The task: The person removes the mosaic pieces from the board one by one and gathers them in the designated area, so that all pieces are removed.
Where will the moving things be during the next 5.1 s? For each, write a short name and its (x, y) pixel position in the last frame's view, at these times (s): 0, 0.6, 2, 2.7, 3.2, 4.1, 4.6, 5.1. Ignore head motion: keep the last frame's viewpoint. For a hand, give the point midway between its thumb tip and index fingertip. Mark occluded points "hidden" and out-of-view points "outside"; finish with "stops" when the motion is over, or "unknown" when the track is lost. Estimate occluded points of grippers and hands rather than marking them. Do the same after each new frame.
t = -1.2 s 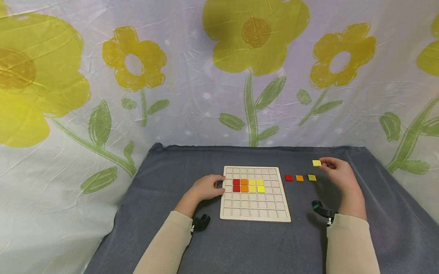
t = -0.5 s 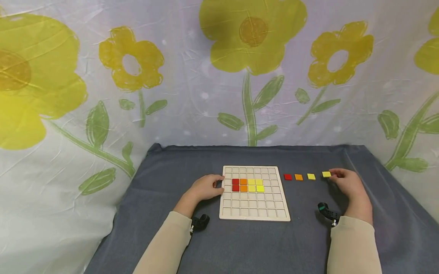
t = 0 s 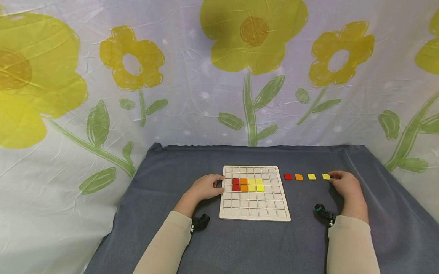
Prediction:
right hand: (324, 176) (320, 167) (275, 154) (248, 164) (236, 174) (233, 182) stops

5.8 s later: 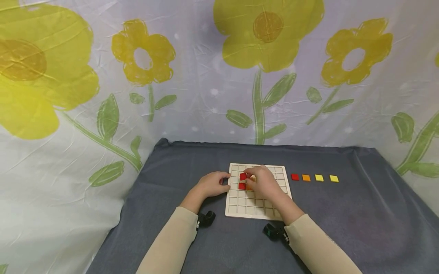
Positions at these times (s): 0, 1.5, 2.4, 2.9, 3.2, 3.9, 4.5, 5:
red square tile: (244, 176) (279, 160) (300, 164) (303, 173) (301, 179) (298, 186) stops
right hand: (239, 175) (276, 161) (295, 164) (298, 173) (297, 179) (295, 185) (291, 175) (281, 168)

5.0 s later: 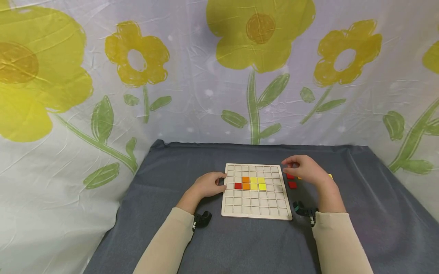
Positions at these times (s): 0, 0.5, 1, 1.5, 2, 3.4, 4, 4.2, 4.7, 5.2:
orange square tile: (246, 180) (246, 180) (246, 180) (246, 180) (246, 180) (246, 174) (261, 165) (266, 164) (278, 162) (290, 163)
right hand: (276, 167) (259, 168) (248, 172) (240, 179) (241, 181) (242, 174) (257, 164) (262, 163) (274, 162) (285, 163)

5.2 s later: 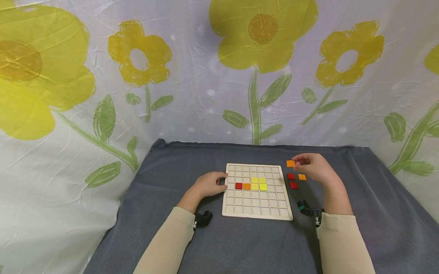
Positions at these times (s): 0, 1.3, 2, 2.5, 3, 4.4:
orange square tile: (291, 164) (307, 181) (304, 185) stops
right hand: (286, 163) (303, 181) (301, 184) (299, 173) (286, 165) (249, 179)

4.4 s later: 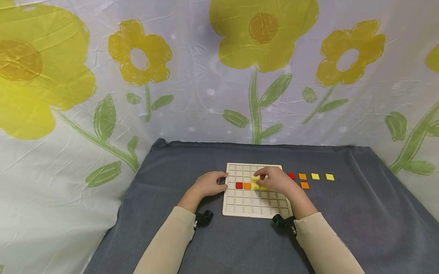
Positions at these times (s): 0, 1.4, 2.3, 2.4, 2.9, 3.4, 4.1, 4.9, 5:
yellow square tile: (255, 180) (255, 180) (256, 176) (257, 175) (267, 168) (279, 165) (295, 164) (312, 169) (314, 170)
right hand: (249, 179) (250, 179) (250, 176) (252, 174) (262, 167) (274, 164) (290, 163) (307, 168) (309, 170)

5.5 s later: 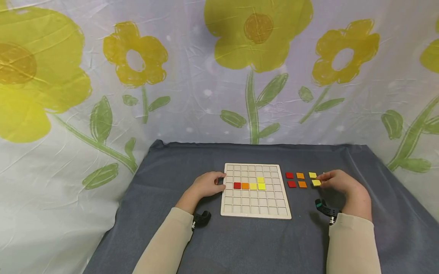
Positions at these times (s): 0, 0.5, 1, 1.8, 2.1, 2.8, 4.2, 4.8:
right hand: (312, 181) (312, 185) (309, 173) (289, 164) (281, 165) (267, 170) (256, 177) (255, 178)

